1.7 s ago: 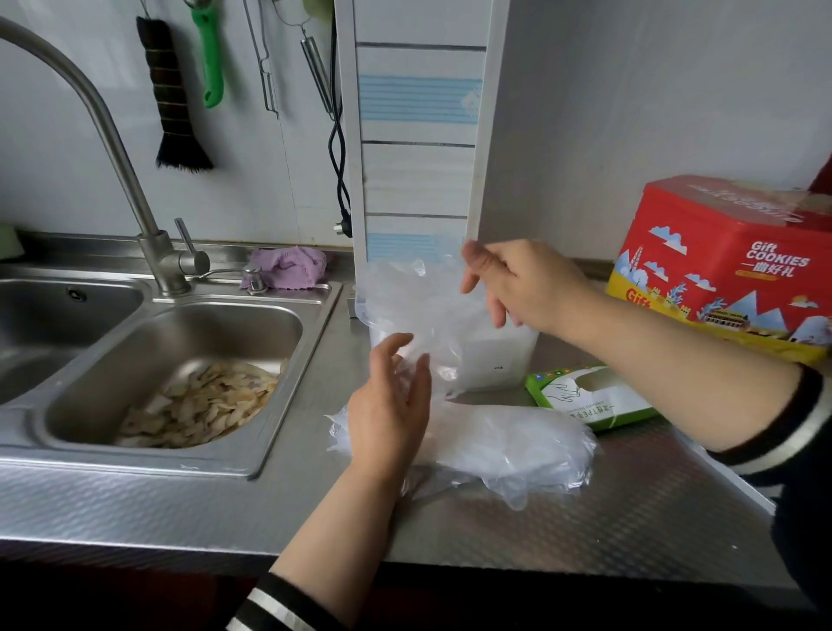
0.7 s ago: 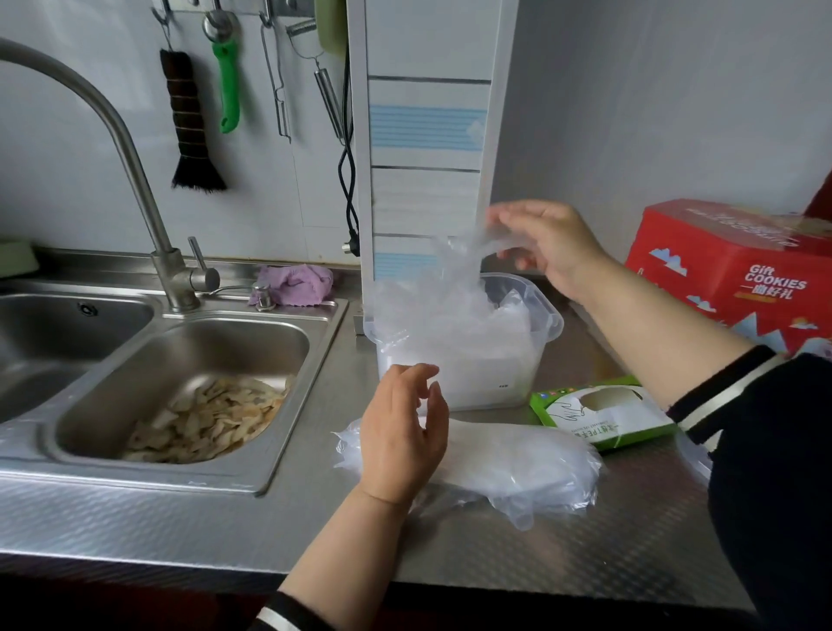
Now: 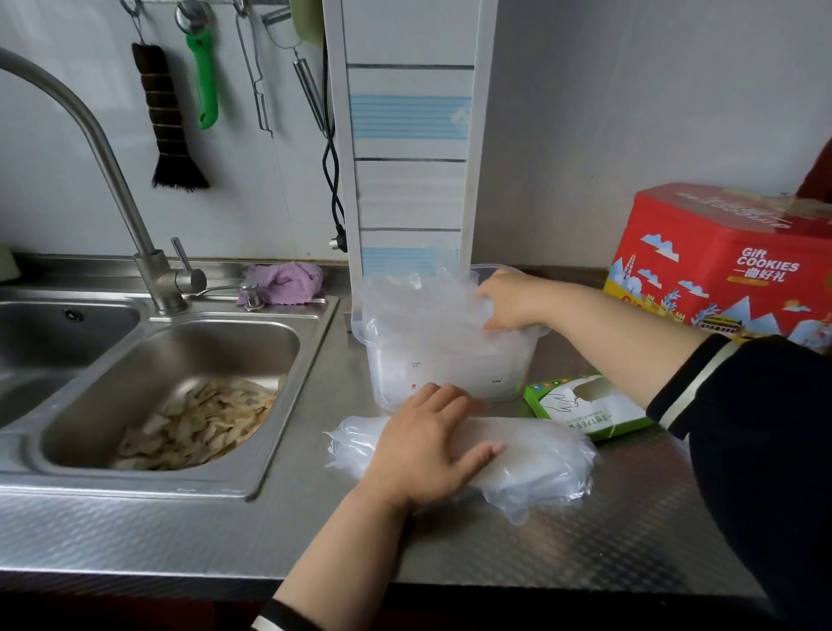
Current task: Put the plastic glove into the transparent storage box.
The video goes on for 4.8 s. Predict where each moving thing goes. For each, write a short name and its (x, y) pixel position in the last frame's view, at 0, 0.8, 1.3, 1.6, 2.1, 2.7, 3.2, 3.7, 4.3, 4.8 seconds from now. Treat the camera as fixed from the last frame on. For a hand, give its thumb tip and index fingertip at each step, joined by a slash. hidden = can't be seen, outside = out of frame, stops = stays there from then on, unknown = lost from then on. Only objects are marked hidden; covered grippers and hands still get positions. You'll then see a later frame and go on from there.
clear plastic glove: hidden (465, 398) (455, 374) (434, 268) (434, 297) (438, 309) hidden hidden hidden hidden
clear plastic glove: hidden hidden hidden hidden hidden hidden (470, 379) (468, 370) (445, 284) (441, 308)
left hand: (500, 440)/(486, 409) (443, 377)/(441, 386) (432, 389)/(435, 379) (448, 393)/(449, 377) (487, 418)/(477, 398) (484, 430)/(484, 426) (437, 375)/(436, 380) (447, 378)/(444, 373) (476, 418)/(484, 399) (499, 450)/(495, 419)
right hand: (484, 330)/(494, 316) (485, 351)/(489, 376) (439, 332)/(444, 338) (462, 188)/(456, 175) (492, 274)/(473, 264) (486, 298)/(484, 302) (503, 306)/(522, 377) (464, 329)/(479, 353) (487, 228)/(477, 240) (491, 302)/(516, 262)

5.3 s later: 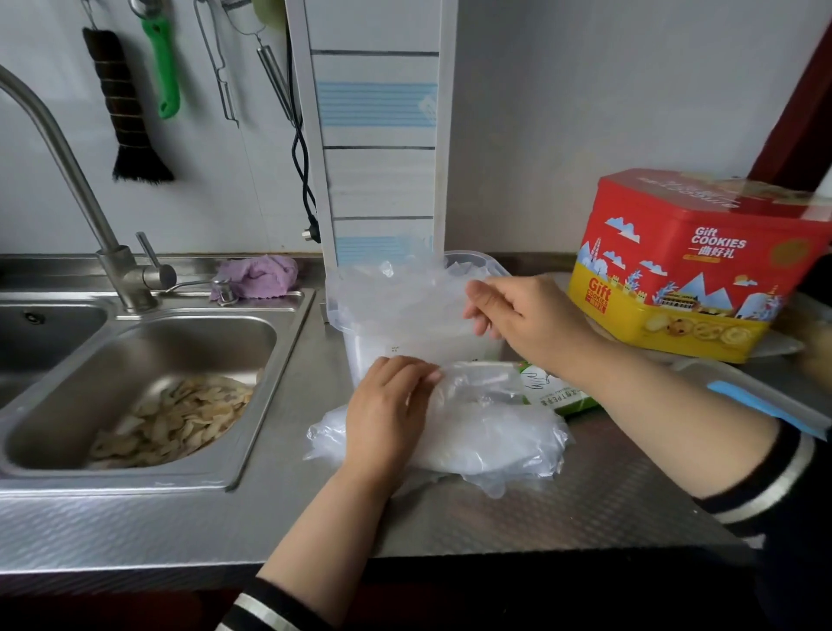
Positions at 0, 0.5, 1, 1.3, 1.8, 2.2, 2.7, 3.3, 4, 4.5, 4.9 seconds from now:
clear plastic glove: (462, 397) (443, 352) (440, 357) (440, 337) (398, 234) (406, 291) hidden hidden hidden hidden hidden
clear plastic glove: hidden hidden hidden hidden hidden hidden (426, 377) (435, 355) (423, 277) (413, 297) hidden
left hand: (432, 370)/(433, 374) (397, 352)/(399, 354) (400, 352)/(400, 350) (402, 351)/(399, 352) (483, 429)/(471, 388) (464, 408)/(468, 403) (408, 356)/(417, 355) (416, 357)/(417, 335) (463, 416)/(463, 396) (450, 392)/(454, 395) (453, 396)/(456, 399)
right hand: (470, 274)/(467, 305) (462, 284)/(470, 344) (429, 268)/(430, 327) (419, 287)/(419, 293) (451, 167)/(433, 162) (475, 257)/(461, 214) (466, 241)/(467, 247) (411, 321)/(413, 344) (471, 228)/(460, 241) (469, 270)/(483, 233) (473, 290)/(468, 282)

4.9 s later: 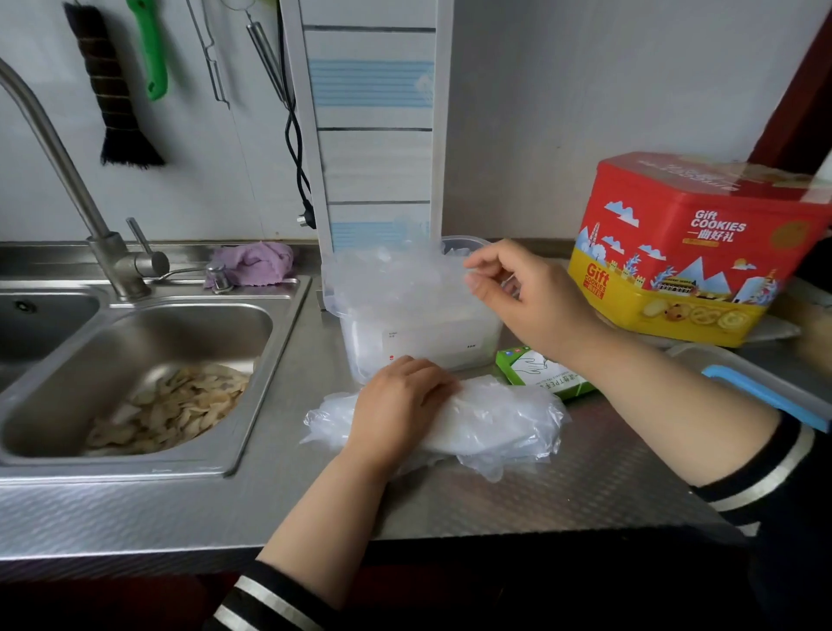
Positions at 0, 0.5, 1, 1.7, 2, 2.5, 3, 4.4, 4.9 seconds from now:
clear plastic glove: (462, 410) (424, 370) (434, 372) (421, 271) (424, 287) (433, 291) (422, 294) hidden hidden
clear plastic glove: hidden hidden hidden hidden hidden hidden hidden (422, 383) (416, 354)
left hand: (451, 382)/(454, 384) (402, 341)/(406, 339) (408, 345)/(399, 346) (471, 405)/(467, 386) (460, 393)/(464, 392) (455, 378)/(455, 383) (454, 376)/(451, 382) (402, 341)/(395, 331) (365, 311)/(383, 339)
right hand: (472, 273)/(467, 266) (469, 264)/(460, 350) (412, 314)/(408, 329) (444, 200)/(434, 213) (472, 226)/(464, 223) (459, 232)/(444, 218) (400, 273)/(407, 272) (423, 311)/(425, 324) (433, 311)/(433, 315)

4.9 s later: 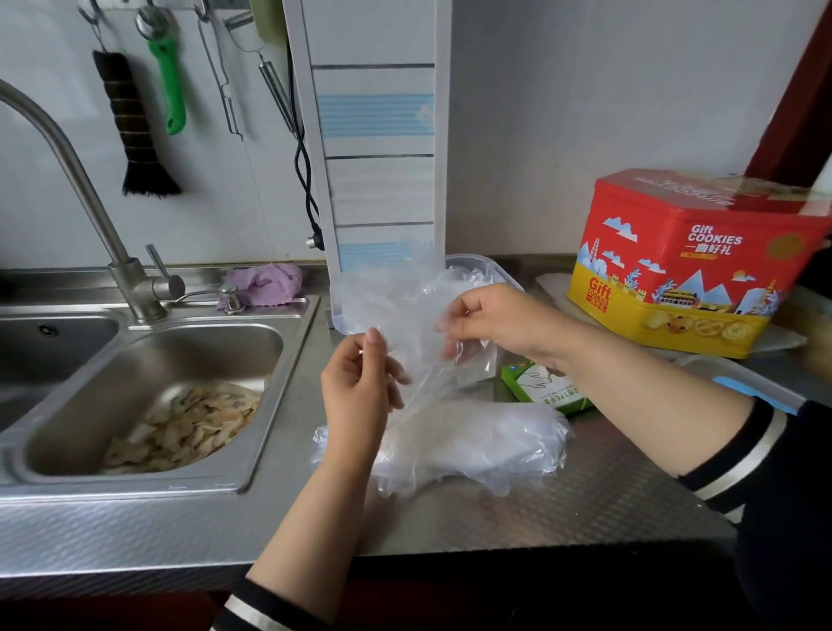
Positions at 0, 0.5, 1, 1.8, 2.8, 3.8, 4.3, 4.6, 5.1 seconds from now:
clear plastic glove: (422, 371) (426, 329) (404, 277) (423, 301) hidden hidden hidden hidden hidden
clear plastic glove: hidden hidden hidden hidden (460, 378) (449, 303) (428, 250) (420, 275) (418, 299)
left hand: (372, 329)/(390, 356) (359, 280)/(373, 306) (341, 215)/(336, 220) (391, 300)/(376, 279) (488, 406)/(469, 328) (411, 279)/(417, 283) (389, 214)/(362, 202) (387, 254)/(367, 227) (375, 261)/(369, 247)
right hand: (437, 329)/(438, 333) (466, 291)/(459, 291) (445, 244)/(461, 233) (460, 277)/(459, 241) (453, 353)/(461, 367) (486, 255)/(476, 265) (475, 209)/(463, 223) (472, 242)/(470, 268) (484, 257)/(479, 234)

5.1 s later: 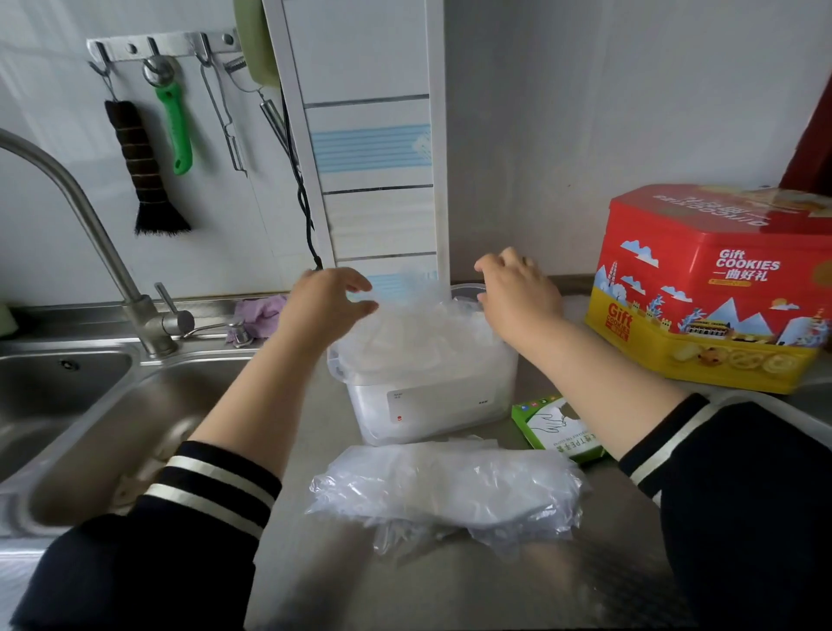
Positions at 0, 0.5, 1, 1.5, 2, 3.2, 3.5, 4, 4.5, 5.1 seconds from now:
clear plastic glove: hidden hidden hidden hidden (459, 473) (432, 335) (426, 343) (426, 343) hidden hidden
left hand: (372, 298)/(367, 282) (396, 356)/(397, 328) (408, 363)/(401, 318) (465, 406)/(464, 400) (461, 436)/(457, 444) (451, 291)/(451, 294) (444, 302)/(432, 279) (438, 280)/(418, 330) (506, 398)/(479, 402) (486, 433)/(477, 436)
right hand: (487, 289)/(482, 265) (438, 367)/(424, 317) (437, 359)/(433, 321) (475, 371)/(491, 381) (463, 454)/(489, 447) (558, 389)/(539, 386) (557, 388)/(536, 388) (556, 388)/(530, 395) (473, 463)/(482, 457) (499, 420)/(495, 414)

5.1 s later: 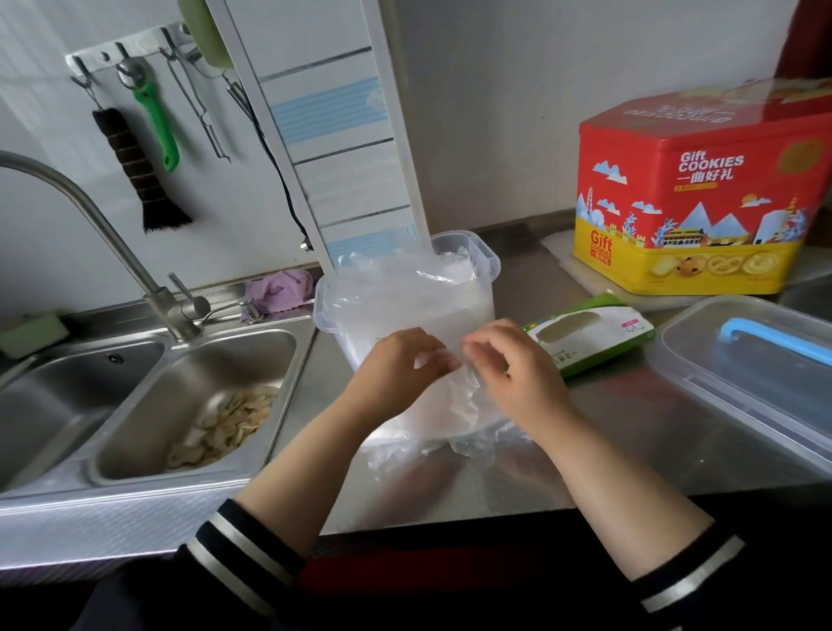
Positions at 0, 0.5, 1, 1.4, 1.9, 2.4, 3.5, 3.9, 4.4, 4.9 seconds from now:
clear plastic glove: (449, 388) (457, 362) (468, 355) (459, 324) (434, 256) (422, 287) hidden hidden hidden hidden
left hand: (457, 360)/(450, 364) (466, 355)/(448, 336) (466, 328)/(445, 385) (449, 281)/(448, 264) (409, 243)/(429, 225) (403, 305)/(405, 286) (445, 339)/(435, 354) (427, 303)/(444, 329) (428, 294)/(461, 297) (458, 307)/(470, 289)
right hand: (464, 345)/(465, 343) (470, 336)/(488, 304) (502, 328)/(494, 291) (521, 322)/(502, 298) (510, 317)/(521, 282) (488, 332)/(484, 318) (480, 332)/(478, 308) (488, 325)/(485, 344) (476, 350)/(461, 349) (481, 330)/(476, 336)

